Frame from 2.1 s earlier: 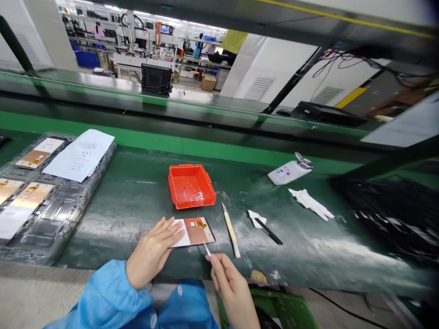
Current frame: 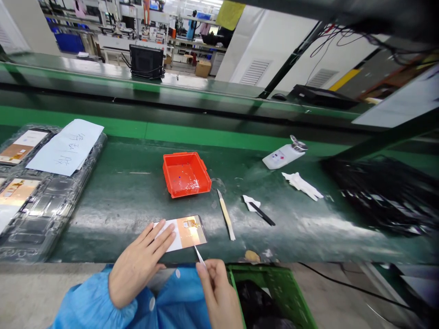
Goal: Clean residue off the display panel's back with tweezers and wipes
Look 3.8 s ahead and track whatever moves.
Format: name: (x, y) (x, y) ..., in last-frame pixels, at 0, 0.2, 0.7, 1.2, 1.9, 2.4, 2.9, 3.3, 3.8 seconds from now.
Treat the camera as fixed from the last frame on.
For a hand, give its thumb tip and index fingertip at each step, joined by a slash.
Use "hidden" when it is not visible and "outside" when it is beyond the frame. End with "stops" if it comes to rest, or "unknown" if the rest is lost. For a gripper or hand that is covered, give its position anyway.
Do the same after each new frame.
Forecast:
copper and white display panel: (179, 234) (179, 237) (181, 244) (180, 245) (179, 244) (182, 236) stops
silver metal tweezers: (201, 260) (200, 259) (201, 272) (198, 274) (200, 272) (219, 283) (207, 183) (207, 186) (209, 190)
cream-handled scalpel: (226, 216) (226, 216) (226, 216) (226, 216) (226, 216) (226, 216) (229, 218) (246, 207) (233, 207)
right hand: (201, 264)/(203, 271) (202, 267)/(202, 272) (203, 277)/(200, 281) (200, 275)/(197, 285) (204, 272)/(195, 278) (211, 279)/(211, 283) (226, 204)/(227, 202) (246, 209)/(234, 204) (233, 207)/(221, 200)

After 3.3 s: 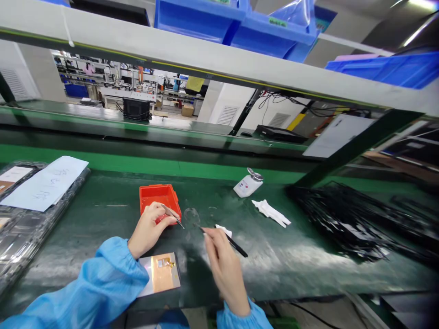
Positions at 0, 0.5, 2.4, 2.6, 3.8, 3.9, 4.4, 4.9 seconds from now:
copper and white display panel: (155, 274) (155, 274) (155, 274) (155, 274) (158, 287) stops
silver metal tweezers: (172, 216) (174, 219) (168, 305) outside (183, 318) stops
cream-handled scalpel: (208, 236) (196, 236) (208, 238) stops
left hand: (175, 216)/(179, 219) (178, 221)/(182, 223) (158, 313)/(162, 328) outside/(167, 291) (149, 310)/(163, 294) (149, 312)/(163, 294) (149, 314)/(163, 296) (149, 315)/(162, 298)
right hand: (207, 237)/(200, 233) (195, 235)/(187, 229) (177, 299)/(165, 306) (192, 315)/outside (184, 324)/(178, 316) (185, 324)/(180, 316) (184, 324)/(180, 323) (185, 316)/(180, 326)

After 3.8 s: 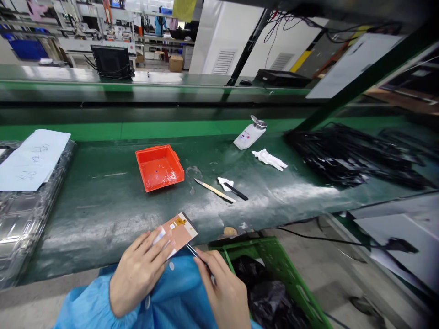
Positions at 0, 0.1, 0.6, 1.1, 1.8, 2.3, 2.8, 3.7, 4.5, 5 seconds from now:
right hand: (200, 260)/(193, 255) (201, 260)/(194, 255) (199, 259)/(195, 259) (199, 254)/(195, 261) (195, 252)/(197, 263) (199, 255)/(196, 255) (201, 258)/(197, 257) (195, 250)/(200, 265) (196, 250)/(197, 261) (197, 254)/(197, 262)

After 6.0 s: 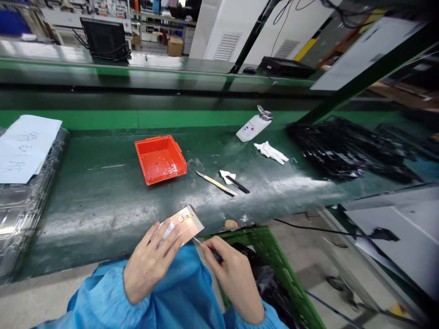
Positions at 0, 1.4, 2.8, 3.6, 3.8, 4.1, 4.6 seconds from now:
silver metal tweezers: (207, 249) (197, 251) stops
left hand: (173, 249)/(183, 237) (172, 247)/(181, 236) (178, 248)/(192, 238) (173, 245)/(183, 233) (171, 245)/(182, 227) (169, 245)/(180, 224) (168, 245)/(179, 221)
right hand: (204, 244)/(206, 256) (196, 246)/(196, 258) (195, 248)/(200, 257) (199, 249)/(201, 259) (200, 248)/(197, 255) (200, 251)/(201, 259) (201, 250)/(202, 259)

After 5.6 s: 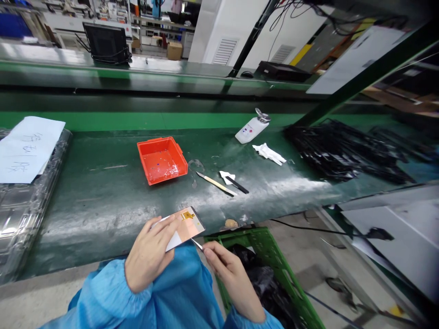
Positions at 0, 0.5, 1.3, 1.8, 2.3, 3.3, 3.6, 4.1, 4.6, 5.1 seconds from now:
silver metal tweezers: (202, 248) (201, 246) (200, 245) (199, 243) (199, 242) stops
right hand: (204, 247)/(201, 255) (204, 247)/(201, 254) (204, 244)/(202, 254) (202, 243)/(204, 253) (200, 245)/(204, 255) (201, 239)/(198, 247) (199, 240)/(196, 245) (200, 239)/(198, 248) (199, 239)/(200, 250) (198, 243)/(199, 251)

